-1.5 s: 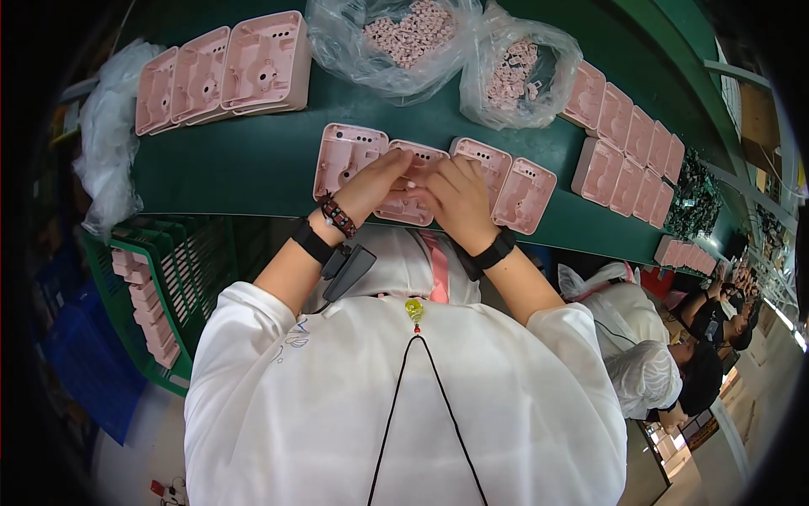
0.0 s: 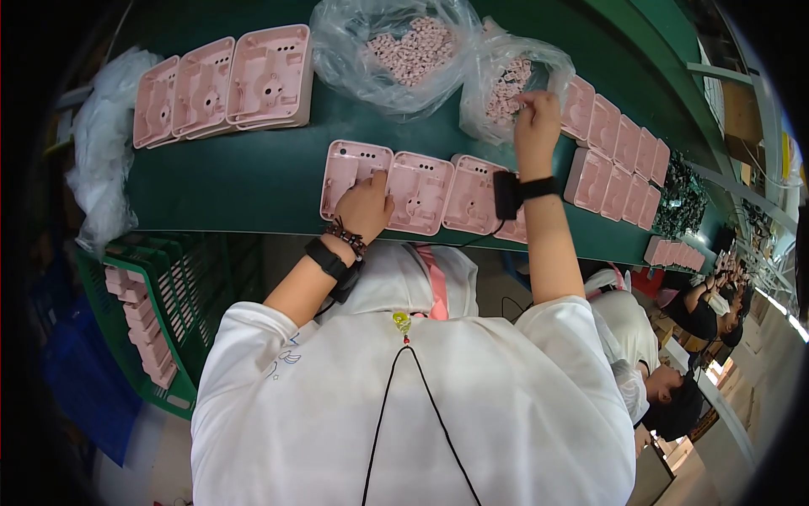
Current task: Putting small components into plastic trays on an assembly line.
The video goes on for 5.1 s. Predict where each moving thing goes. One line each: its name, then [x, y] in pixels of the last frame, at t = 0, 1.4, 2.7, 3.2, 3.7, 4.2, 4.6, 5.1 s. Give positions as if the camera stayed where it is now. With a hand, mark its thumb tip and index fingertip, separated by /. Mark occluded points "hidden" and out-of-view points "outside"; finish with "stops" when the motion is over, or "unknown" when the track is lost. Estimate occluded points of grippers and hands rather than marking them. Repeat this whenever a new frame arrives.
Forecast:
small pink plastic component: hidden [513, 74] [353, 180] [341, 149] stops
left hand: [389, 197]/[381, 182] [323, 185]/[319, 177] [354, 178]/[357, 182] [341, 175]/[329, 168] [344, 184]/[332, 171] [329, 184]/[320, 170] [329, 172]/[325, 159] [330, 193]/[329, 184]
right hand: [517, 109]/[507, 101] [510, 73]/[517, 73] [362, 184]/[363, 176] [369, 151]/[360, 146] [371, 157]/[360, 154] [569, 96]/[569, 75] [529, 71]/[536, 64] [414, 50]/[414, 33]

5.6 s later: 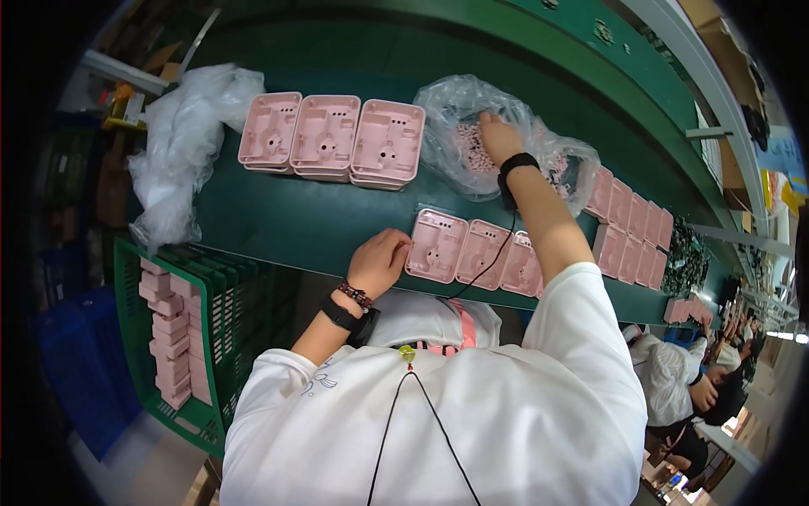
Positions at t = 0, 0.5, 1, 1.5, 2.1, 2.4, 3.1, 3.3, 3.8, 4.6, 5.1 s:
handful of small pink buttons: [480, 133] [496, 186] [514, 271] [559, 279] [566, 278] [569, 270] [557, 280] [552, 280] [541, 279] [523, 277] [524, 282]
left hand: [406, 247]/[406, 242] [442, 208]/[471, 225] [508, 241]/[525, 250] [558, 254]/[569, 258] [568, 254]/[567, 265] [569, 264]/[566, 272] [567, 267]/[564, 277] [563, 265]/[564, 277] [530, 271]/[527, 289] [526, 270]/[526, 280] [523, 270]/[526, 279]
right hand: [485, 128]/[487, 120] [427, 239]/[421, 227] [519, 273]/[524, 262] [567, 270]/[571, 265] [571, 281]/[577, 272] [575, 278]/[580, 270] [572, 276]/[572, 273] [566, 282]/[568, 277] [564, 268]/[569, 264] [563, 280]/[565, 270] [534, 289]/[536, 282]

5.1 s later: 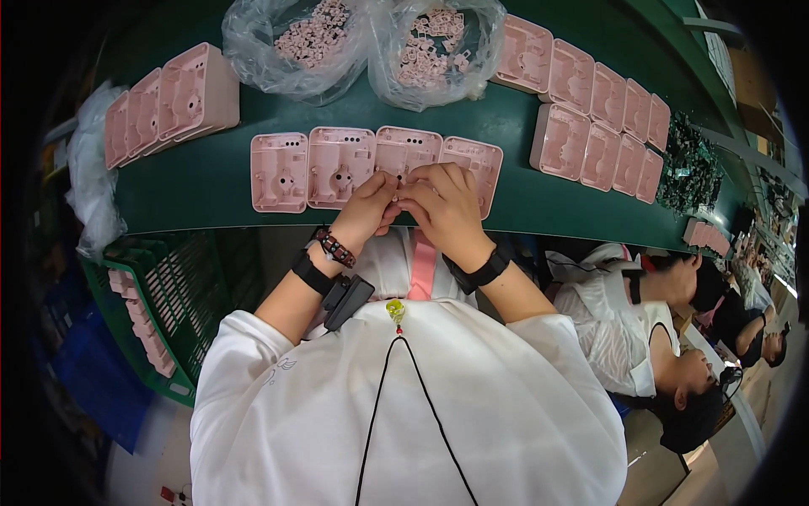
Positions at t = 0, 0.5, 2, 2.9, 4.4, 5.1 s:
handful of small pink buttons: [394, 196] hidden [321, 188] [281, 173] hidden hidden
left hand: [396, 179]/[403, 190] [383, 169]/[394, 180] [298, 159]/[326, 152] [280, 176]/[281, 163] [251, 184]/[239, 163] [257, 194]/[250, 174]
right hand: [409, 205]/[406, 196] [429, 152]/[428, 146] [340, 182]/[341, 173] [362, 140]/[365, 137] [308, 145]/[307, 141] [342, 158]/[334, 139]

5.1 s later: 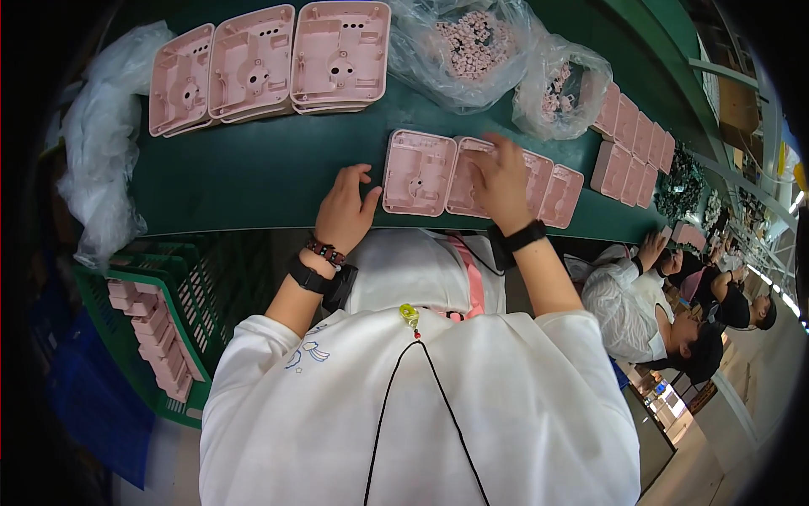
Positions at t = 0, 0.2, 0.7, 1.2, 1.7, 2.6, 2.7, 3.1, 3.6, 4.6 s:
pink plastic tray: [418, 173] [418, 173] [418, 173] [418, 173] [418, 173] [418, 173] [418, 173] [458, 176] [627, 170] [673, 152]
pink plastic tray: [475, 178] [475, 178] [475, 178] [475, 178] [475, 178] [475, 178] [475, 178] [507, 173] [659, 182] [691, 167]
pink plastic tray: [527, 186] [527, 186] [519, 185] [525, 166] [549, 151] [599, 162] stops
pink plastic tray: [560, 196] [560, 196] [560, 193] [574, 177] [593, 165] [623, 175] stops
left hand: [376, 191]/[366, 169] [385, 191]/[373, 171] [377, 180]/[364, 167] [368, 171]/[352, 162] [363, 171]/[348, 161] [413, 179]/[395, 171] [421, 177]/[404, 169] [422, 194]/[406, 176] [562, 196]/[569, 180] [583, 97]/[585, 93]
right hand: [475, 168]/[473, 149] [537, 191]/[549, 172] [539, 196]/[558, 190] [541, 167]/[547, 157] [563, 152]/[567, 143] [558, 172]/[564, 161] [514, 187]/[516, 175] [476, 177]/[481, 173] [627, 164]/[632, 164] [652, 156]/[653, 155]

